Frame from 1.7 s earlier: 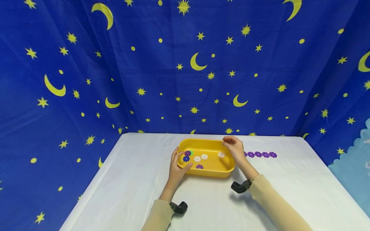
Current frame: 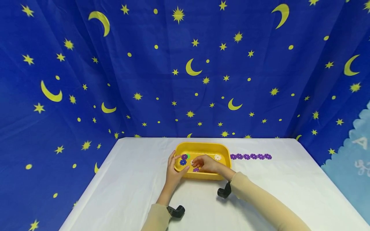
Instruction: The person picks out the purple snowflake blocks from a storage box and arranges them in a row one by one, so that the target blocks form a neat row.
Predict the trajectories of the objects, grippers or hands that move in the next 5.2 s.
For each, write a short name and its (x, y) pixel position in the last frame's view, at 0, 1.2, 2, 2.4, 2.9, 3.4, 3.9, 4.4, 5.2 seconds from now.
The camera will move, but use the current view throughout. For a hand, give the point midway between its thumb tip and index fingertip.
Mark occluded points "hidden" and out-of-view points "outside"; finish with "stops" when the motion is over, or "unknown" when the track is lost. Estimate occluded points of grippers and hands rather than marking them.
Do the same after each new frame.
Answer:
purple snowflake block: (196, 170) (198, 169) (199, 161) (205, 156) (218, 148) (238, 145) (255, 147) (266, 151) (275, 156)
right hand: (194, 168) (194, 169) (197, 158) (205, 152) (218, 145) (239, 142) (256, 144) (268, 149) (278, 154)

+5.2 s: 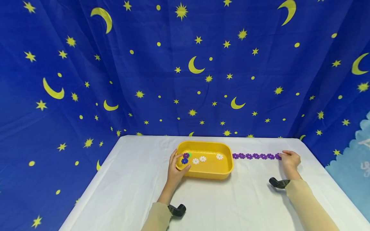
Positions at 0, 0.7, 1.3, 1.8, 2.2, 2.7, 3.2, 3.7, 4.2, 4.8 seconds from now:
right hand: (281, 154) (276, 151) (257, 142) (243, 140) (232, 140) (217, 141) (204, 145) (194, 146) (189, 149) (186, 153)

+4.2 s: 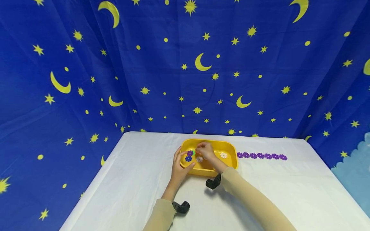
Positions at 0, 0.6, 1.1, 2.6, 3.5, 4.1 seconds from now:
purple snowflake block: (190, 153) (190, 153) (186, 151) (193, 151) (219, 141) (245, 140)
right hand: (193, 147) (190, 151) (185, 150) (193, 150) (219, 139) (245, 139)

